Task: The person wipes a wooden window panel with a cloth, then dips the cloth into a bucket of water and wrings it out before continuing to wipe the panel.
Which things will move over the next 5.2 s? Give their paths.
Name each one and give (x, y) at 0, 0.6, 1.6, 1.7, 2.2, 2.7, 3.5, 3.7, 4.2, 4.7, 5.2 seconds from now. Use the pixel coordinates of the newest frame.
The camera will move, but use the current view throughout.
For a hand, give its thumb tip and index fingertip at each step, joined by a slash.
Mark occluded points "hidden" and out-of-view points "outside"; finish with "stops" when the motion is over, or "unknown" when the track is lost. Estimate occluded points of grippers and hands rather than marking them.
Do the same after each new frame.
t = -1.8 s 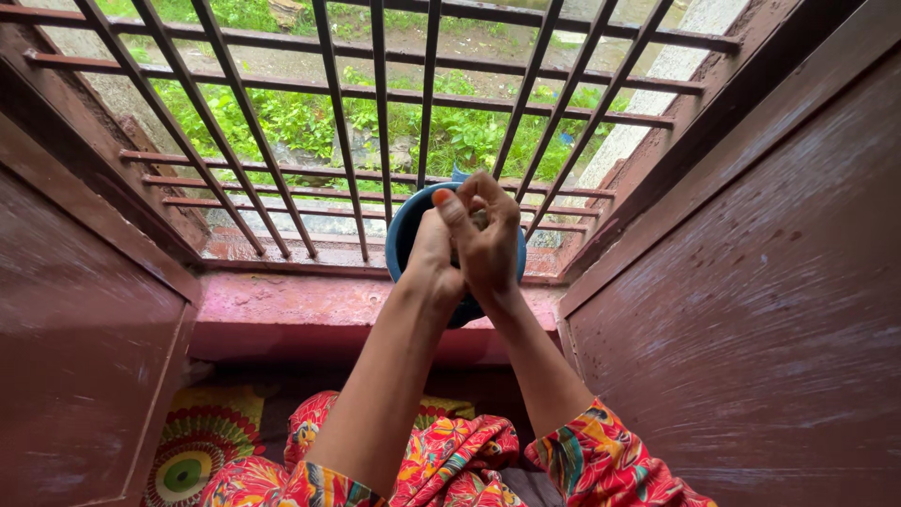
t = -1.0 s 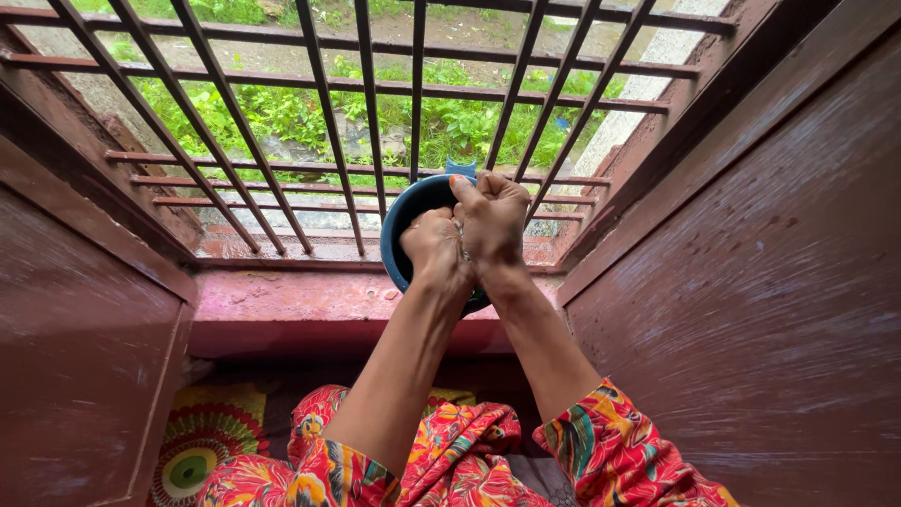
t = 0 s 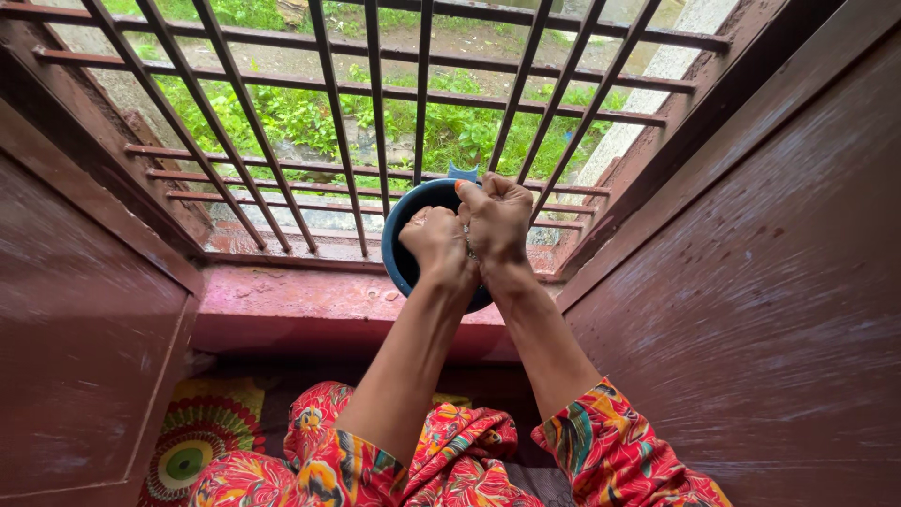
grey-green cloth: (466, 237) hidden (501, 193) (501, 188) (509, 147) (516, 143) (503, 149) (503, 139) (464, 144) (488, 168) (480, 161)
left hand: (449, 211)/(447, 215) (454, 189)/(461, 217) (483, 164)/(497, 182) (474, 164)/(495, 176) (541, 235)/(487, 102) (498, 189)/(479, 160) (525, 224)/(486, 121) (530, 219)/(536, 160) (512, 191)/(492, 129) (507, 229)/(483, 166) (501, 210)/(481, 197)
right hand: (460, 181)/(492, 211) (464, 175)/(489, 189) (515, 171)/(519, 143) (522, 155)/(528, 131) (556, 116)/(546, 90) (568, 139)/(566, 127) (516, 161)/(516, 142) (510, 138)/(531, 135) (544, 140)/(528, 133) (473, 138)/(494, 165) (518, 157)/(512, 110)

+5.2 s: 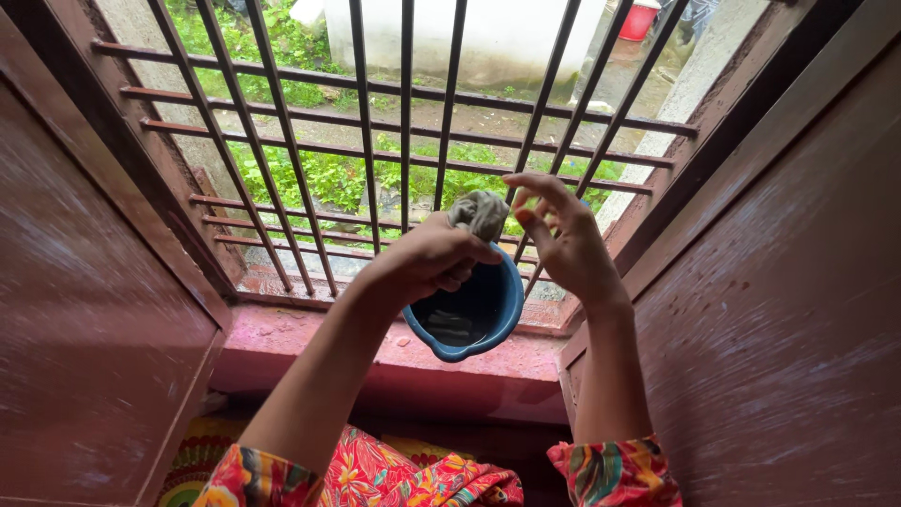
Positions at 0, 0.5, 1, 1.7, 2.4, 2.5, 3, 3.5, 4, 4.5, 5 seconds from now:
grey-green cloth: (479, 215) (479, 243) (473, 241) (471, 241) (474, 236) (475, 237) (474, 248) (410, 200) outside hidden hidden
left hand: (496, 256)/(479, 245) (466, 282)/(459, 276) (455, 243)/(450, 247) (478, 282)/(464, 269) (449, 247)/(454, 262) (452, 246)/(453, 256) (460, 253)/(453, 246) (424, 228)/(407, 181) outside unknown
right hand: (510, 213)/(505, 177) (458, 238)/(476, 233) (461, 254)/(468, 261) (457, 243)/(456, 204) (472, 228)/(478, 243) (476, 231)/(478, 246) (483, 264)/(473, 232) (444, 197)/(433, 181) outside unknown

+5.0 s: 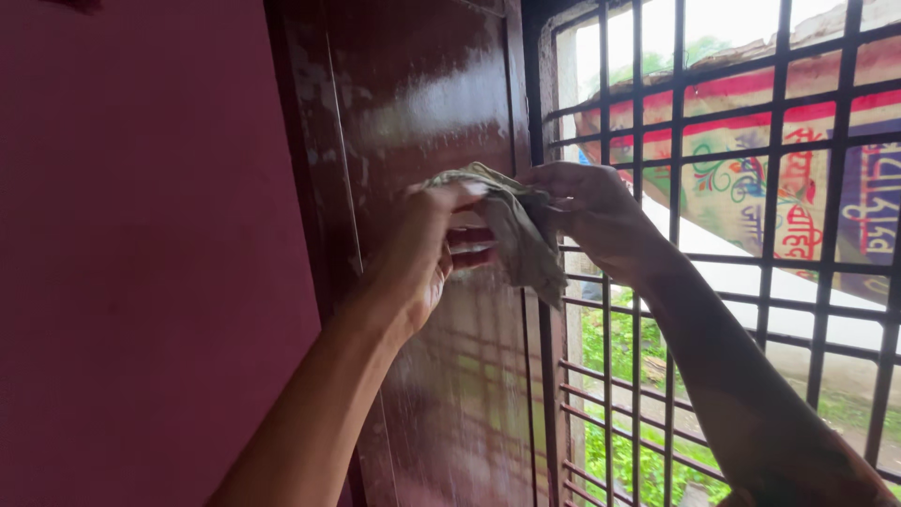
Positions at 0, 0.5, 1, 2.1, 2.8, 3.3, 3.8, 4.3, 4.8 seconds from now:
grey-green cloth: (510, 223) (498, 193) (499, 157) (344, 85) (302, 17) outside outside (332, 7) (491, 45)
brown wooden window panel: (429, 289) (429, 289) (429, 289) (423, 248) (415, 226) (421, 227) (427, 210) (424, 219) (430, 215)
left hand: (485, 195)/(492, 204) (443, 168)/(422, 121) (455, 179)/(460, 81) outside outside outside outside outside outside
right hand: (531, 217)/(515, 186) (547, 154)/(526, 146) (552, 120)/(532, 102) (357, 132)/(305, 88) (335, 41)/outside outside outside (352, 60)/outside (504, 71)/(501, 34)

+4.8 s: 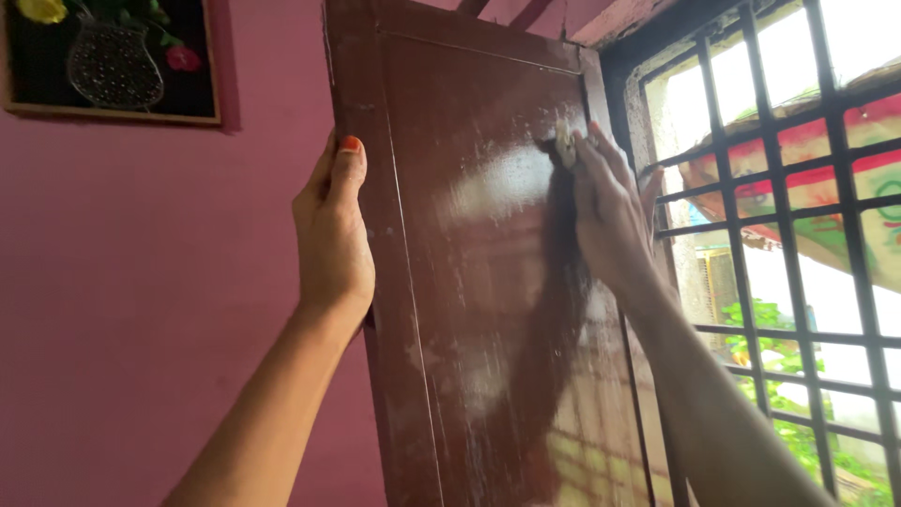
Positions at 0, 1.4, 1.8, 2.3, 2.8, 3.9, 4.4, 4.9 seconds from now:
grey-green cloth: (567, 146) (597, 276) (483, 222) (438, 419) (356, 205) (416, 246) (421, 436) (574, 309)
brown wooden window panel: (507, 345) (519, 349) (523, 359) (517, 361) (524, 345) (512, 374) (508, 368) (512, 375)
left hand: (351, 148)/(346, 125) (388, 333)/(369, 290) (382, 348)/(369, 303) (376, 348)/(388, 300) (343, 369)/(379, 343) (387, 392)/(392, 438) (385, 386)/(405, 425) (382, 391)/(364, 464)
right hand: (585, 170)/(578, 135) (605, 304)/(609, 259) (488, 254)/(497, 200) (438, 497)/(444, 410) (376, 216)/(344, 203) (454, 272)/(436, 220) (447, 460)/(417, 400) (587, 323)/(575, 268)

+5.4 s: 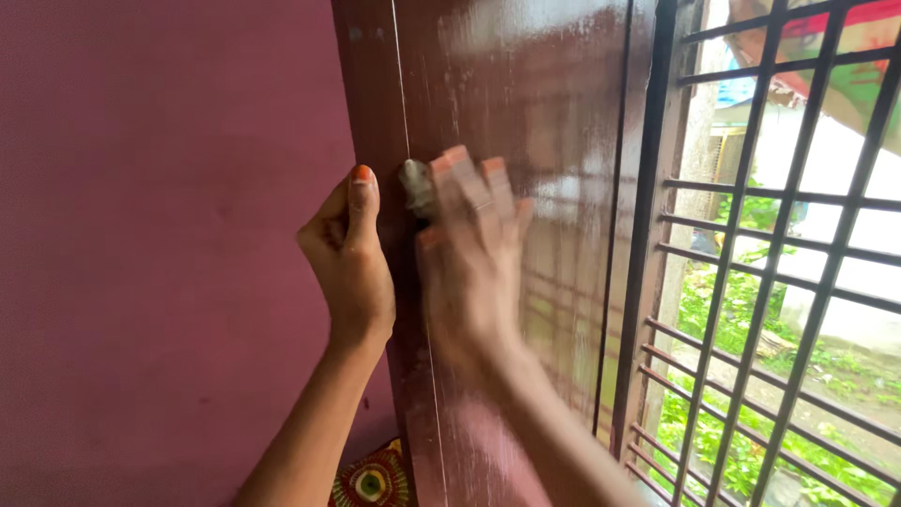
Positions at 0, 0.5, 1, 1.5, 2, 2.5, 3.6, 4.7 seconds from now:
grey-green cloth: (425, 190) (557, 169) (444, 206) (545, 161) (421, 163) (597, 90) (623, 405) (555, 426)
brown wooden window panel: (500, 172) (492, 179) (492, 177) (493, 187) (494, 188) (496, 208) (501, 254) (501, 254)
left hand: (363, 174)/(361, 236) (360, 177)/(351, 242) (358, 177)/(356, 240) (357, 179)/(344, 247) (362, 186)/(370, 247) (364, 195)/(342, 261) (531, 339)/(510, 298) (551, 364)/(527, 364)
right hand: (450, 241)/(435, 176) (573, 224)/(584, 149) (457, 260)/(460, 195) (565, 218)/(548, 155) (423, 224)/(406, 155) (601, 130)/(603, 76) (648, 391)/(641, 363) (565, 415)/(569, 401)

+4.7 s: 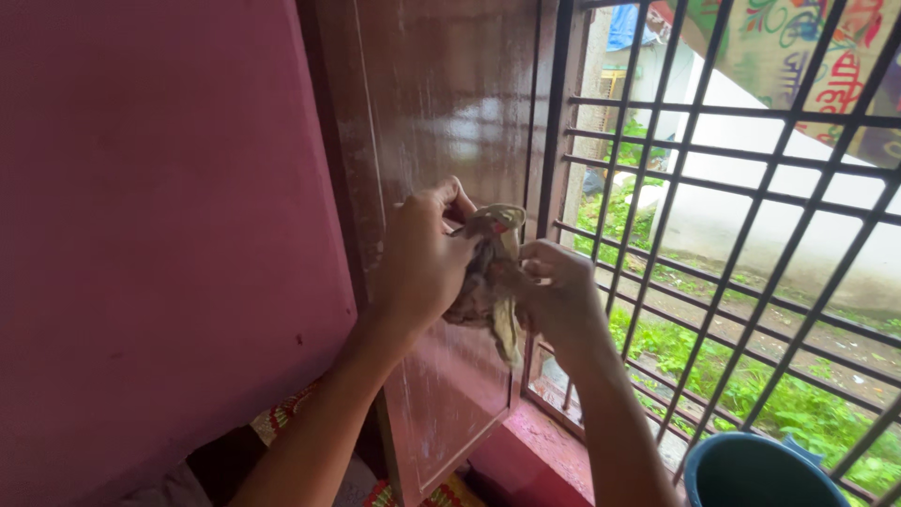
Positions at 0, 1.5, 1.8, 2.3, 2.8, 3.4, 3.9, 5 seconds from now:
grey-green cloth: (493, 275) (387, 116) (389, 276) (396, 140) (437, 293) (439, 243) (489, 198) (546, 134)
brown wooden window panel: (443, 134) (430, 116) (427, 118) (417, 119) (412, 137) (402, 162) (402, 163) (410, 173)
left hand: (492, 221)/(473, 222) (269, 100)/(283, 133) (294, 119)/(305, 148) (279, 147)/(312, 151) (303, 211)/(327, 244) (310, 217)/(311, 256) (311, 221)/(308, 262) (312, 231)/(309, 275)
right hand: (500, 270)/(502, 261) (355, 162)/(332, 91) (362, 305)/(348, 272) (341, 181)/(374, 118) (397, 326)/(416, 276) (406, 282)/(420, 234) (454, 225)/(476, 186) (511, 151)/(536, 120)

